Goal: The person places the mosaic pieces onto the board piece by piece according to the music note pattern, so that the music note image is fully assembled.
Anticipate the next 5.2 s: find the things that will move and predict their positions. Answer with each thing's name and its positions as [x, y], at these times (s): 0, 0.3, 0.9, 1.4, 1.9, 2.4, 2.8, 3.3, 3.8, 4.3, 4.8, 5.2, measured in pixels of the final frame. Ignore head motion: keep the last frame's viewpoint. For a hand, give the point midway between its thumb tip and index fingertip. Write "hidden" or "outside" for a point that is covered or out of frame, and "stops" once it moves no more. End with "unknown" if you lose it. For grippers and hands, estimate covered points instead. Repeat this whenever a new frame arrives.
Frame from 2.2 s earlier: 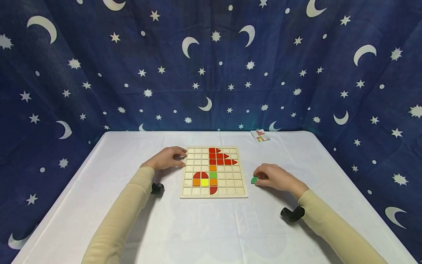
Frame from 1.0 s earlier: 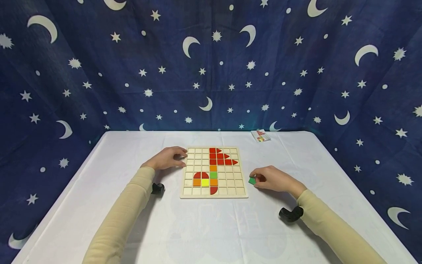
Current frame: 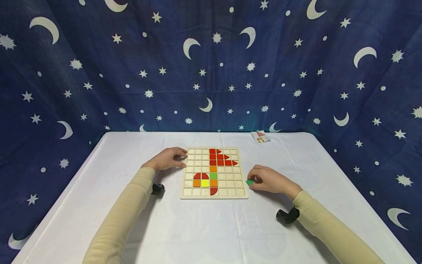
green quarter-circle mosaic piece: [250, 183] [250, 181] [203, 189] [196, 191] stops
right hand: [252, 186] [250, 184] [203, 195] [198, 192] [196, 194] [197, 195] [196, 194] [199, 190] [193, 189] [195, 194] [195, 194] [200, 192]

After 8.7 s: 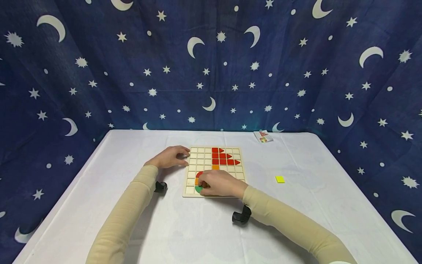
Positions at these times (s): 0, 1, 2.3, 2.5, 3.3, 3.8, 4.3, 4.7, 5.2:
right hand: [202, 192] [202, 192] [254, 171] [272, 171] [284, 177] [282, 179] [280, 177] [280, 185] [279, 181]

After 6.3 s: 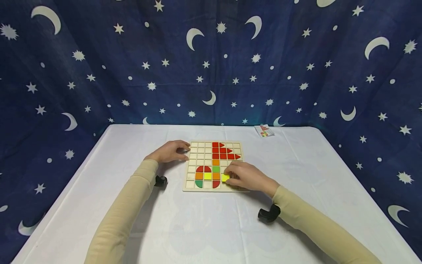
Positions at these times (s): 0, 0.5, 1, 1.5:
yellow square mosaic piece: [226, 177] [207, 183] [207, 184] hidden
right hand: [228, 180] [209, 186] [209, 186] unknown

